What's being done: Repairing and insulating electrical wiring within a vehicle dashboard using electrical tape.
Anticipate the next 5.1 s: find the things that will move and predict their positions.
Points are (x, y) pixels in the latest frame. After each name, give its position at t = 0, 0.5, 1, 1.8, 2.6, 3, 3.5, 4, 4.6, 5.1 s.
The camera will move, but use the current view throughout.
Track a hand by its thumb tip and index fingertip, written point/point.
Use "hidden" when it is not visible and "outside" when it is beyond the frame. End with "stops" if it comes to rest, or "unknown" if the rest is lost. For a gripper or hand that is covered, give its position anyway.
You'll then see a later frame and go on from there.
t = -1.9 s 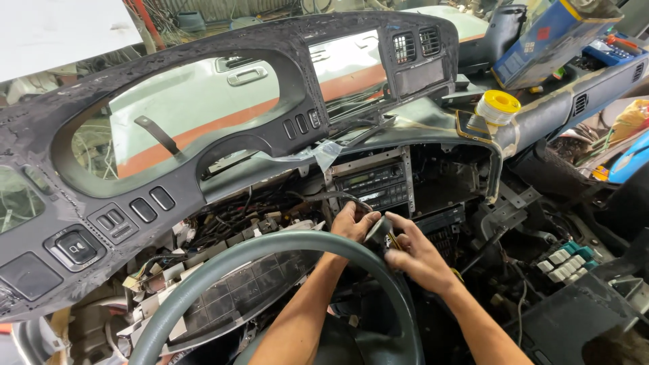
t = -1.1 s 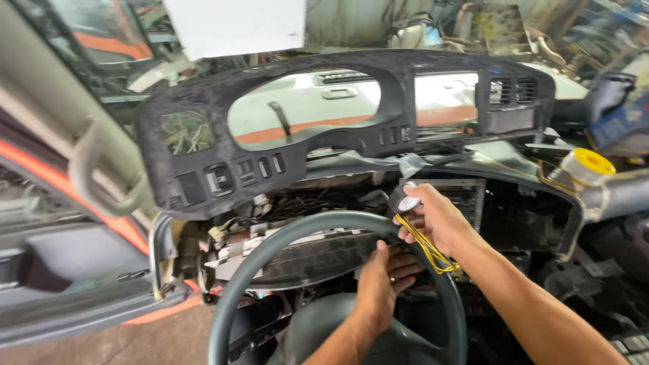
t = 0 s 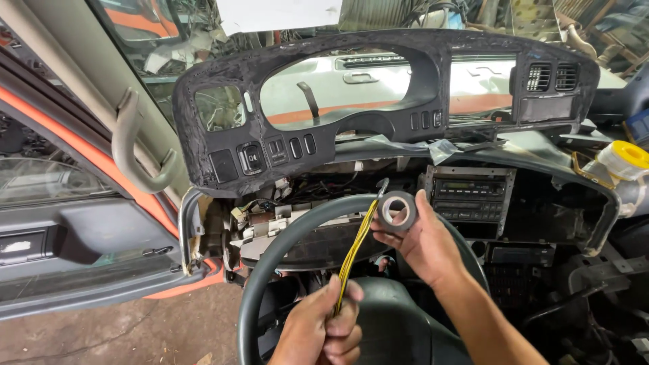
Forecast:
black electrical tape roll: (396, 211) (380, 225) (368, 227) (337, 208) (389, 243) (379, 253) (350, 226) (378, 243) (379, 256) (350, 237)
yellow and black wire bundle: (351, 260) (330, 270) (328, 287) (353, 285) (354, 301) (360, 289) (362, 279) (361, 280) (360, 272) (358, 267)
left hand: (329, 280)/(352, 302) (326, 351)/(302, 312) (351, 215)/(349, 216) (358, 232)/(356, 232) (366, 244)/(364, 246) (355, 246)/(370, 260) (352, 252)/(360, 251) (361, 258)/(356, 246) (362, 253)/(362, 254) (361, 263)/(357, 264)
right hand: (423, 194)/(384, 203) (401, 209)/(372, 220) (388, 211)/(362, 221) (361, 218)/(349, 212) (414, 221)/(392, 247) (392, 232)/(375, 256) (377, 226)/(369, 224) (394, 226)/(370, 245) (386, 236)/(372, 241) (376, 238)/(376, 229)

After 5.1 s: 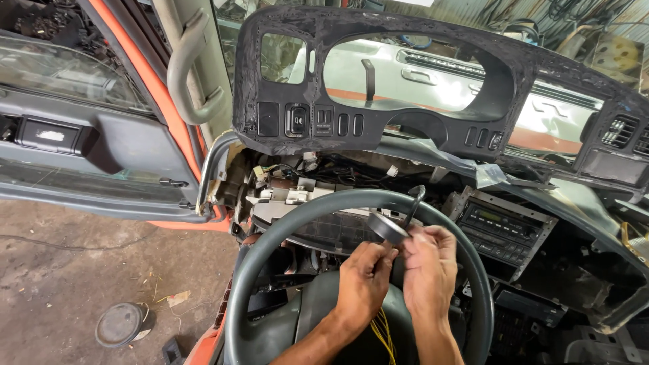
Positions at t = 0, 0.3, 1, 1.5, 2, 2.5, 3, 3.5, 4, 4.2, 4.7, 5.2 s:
black electrical tape roll: (388, 228) (401, 243) (391, 242) (395, 260) (383, 244) (367, 257) (385, 255) (374, 261) (383, 253) (396, 270) (362, 257) (401, 275)
yellow and black wire bundle: (388, 259) (391, 261) (391, 261) (393, 257) (394, 258) (385, 255) (396, 255) (390, 272) (394, 272) (389, 274) (385, 274) (381, 273)
left hand: (393, 255)/(390, 255) (392, 256)/(389, 255) (390, 256)/(385, 259) (393, 264)/(391, 265) (388, 264)/(384, 267) (377, 266)/(380, 276) (390, 279)/(389, 270) (377, 275)/(387, 286) (383, 273)/(392, 290) (379, 271)/(386, 290) (377, 271)/(392, 287) (368, 269)/(377, 291)
right hand: (415, 236)/(417, 228) (403, 253)/(398, 263) (415, 242)/(414, 231) (409, 246)/(387, 249) (393, 254)/(393, 249) (396, 246)/(377, 247) (384, 265)/(379, 266) (402, 260)/(373, 262) (416, 263)/(410, 248) (410, 272)/(391, 264) (389, 266)/(374, 255) (412, 284)/(385, 278)

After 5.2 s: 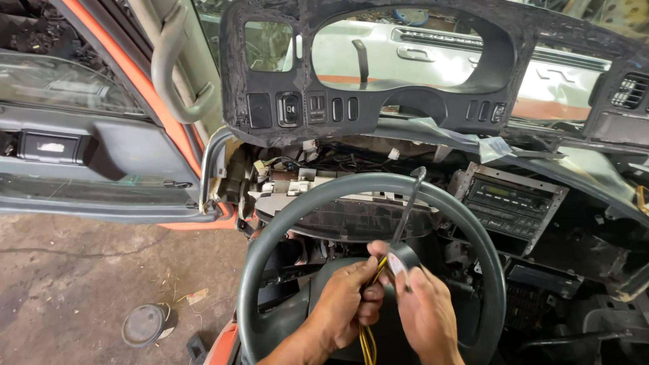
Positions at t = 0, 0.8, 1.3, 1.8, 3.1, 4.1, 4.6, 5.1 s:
black electrical tape roll: (404, 263) (390, 257) (390, 257) (390, 258) (399, 297) (392, 297) (349, 271) (386, 305)
yellow and black wire bundle: (383, 262) (392, 271) (390, 271) (380, 271) (385, 265) (382, 266) stops
left hand: (370, 258)/(380, 280) (380, 269)/(393, 288) (374, 271)/(394, 293) (375, 283)/(371, 281) (370, 287)/(370, 288) (366, 291)/(366, 291) (363, 303)/(362, 299) (358, 300)/(357, 300)
right hand: (415, 271)/(388, 267) (421, 264)/(417, 250) (406, 263)/(361, 272) (421, 264)/(402, 250) (430, 296)/(388, 300) (402, 299)/(383, 304) (375, 273)/(363, 265) (405, 298)/(378, 317)

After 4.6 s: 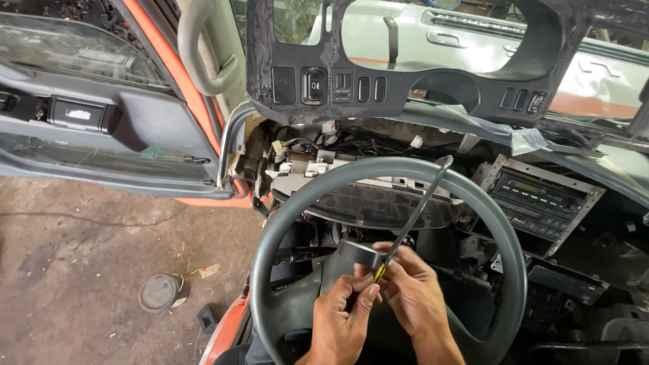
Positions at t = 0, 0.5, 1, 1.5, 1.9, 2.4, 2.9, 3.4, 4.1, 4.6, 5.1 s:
black electrical tape roll: (360, 257) (397, 292) (360, 257) (391, 296) (362, 267) (382, 303) (365, 280) (376, 305) (359, 286) (368, 307) (352, 287)
left hand: (374, 289)/(373, 285) (368, 286)/(367, 286) (369, 293)/(370, 292) (371, 290)/(374, 285) (365, 299)/(365, 295) (363, 299)/(363, 297) (360, 306)/(361, 305) (357, 301)/(357, 293) (359, 308)/(354, 308) (352, 305)/(350, 301) (351, 314)/(346, 312)
right hand: (387, 260)/(374, 252) (417, 285)/(389, 303) (384, 267)/(372, 257) (417, 289)/(388, 309) (381, 278)/(373, 263) (398, 296)/(366, 308) (387, 286)/(382, 267) (395, 292)/(366, 296) (390, 301)/(379, 270) (386, 296)/(354, 297) (380, 299)/(369, 283)

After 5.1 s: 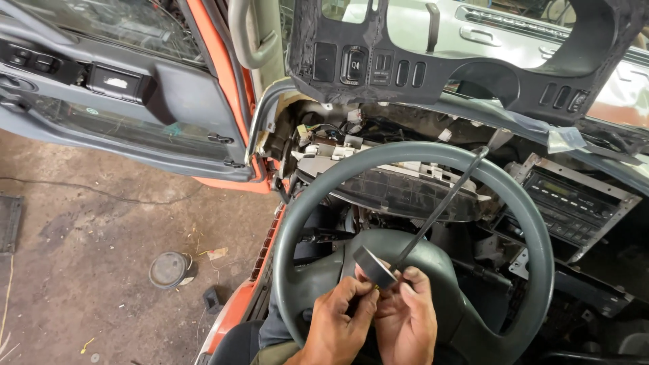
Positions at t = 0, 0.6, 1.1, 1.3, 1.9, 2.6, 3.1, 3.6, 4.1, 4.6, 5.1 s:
black electrical tape roll: (376, 268) (378, 295) (376, 281) (380, 292) (357, 284) (366, 299) (376, 303) (366, 303) (347, 285) (374, 295) (367, 295)
left hand: (374, 294)/(369, 291) (367, 294)/(367, 292) (368, 301)/(359, 300) (364, 298)/(357, 296) (366, 308)/(363, 307) (358, 308)/(363, 322) (368, 322)/(359, 318) (364, 315)/(358, 309) (352, 312)/(349, 304) (349, 318)/(365, 329) (364, 334)/(364, 319)
right hand: (404, 281)/(393, 265) (394, 291)/(367, 292) (399, 292)/(392, 272) (403, 306)/(379, 294) (379, 286)/(367, 274) (391, 292)/(368, 299) (399, 317)/(392, 298) (387, 299)/(362, 295) (375, 301)/(379, 280) (404, 312)/(379, 288) (395, 309)/(377, 289)

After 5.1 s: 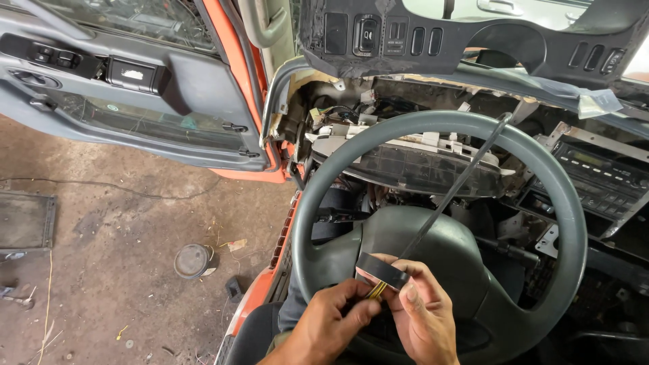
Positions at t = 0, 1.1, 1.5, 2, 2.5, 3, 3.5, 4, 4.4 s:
black electrical tape roll: (382, 271) (414, 323) (360, 282) (392, 305) (352, 278) (378, 301) (356, 284) (367, 301) (382, 311)
left hand: (380, 310)/(379, 296) (378, 301)/(381, 322) (371, 305)/(389, 325) (367, 297)/(381, 317) (361, 301)/(378, 324) (363, 303)/(360, 306) (366, 311)/(363, 304) (363, 314)/(359, 307) (357, 306)/(357, 309)
right hand: (411, 284)/(392, 265) (450, 318)/(396, 305) (391, 281)/(367, 277) (417, 317)/(389, 303) (380, 286)/(355, 276) (398, 326)/(378, 312) (382, 292)/(364, 285) (386, 317)/(374, 306) (398, 308)/(373, 308)

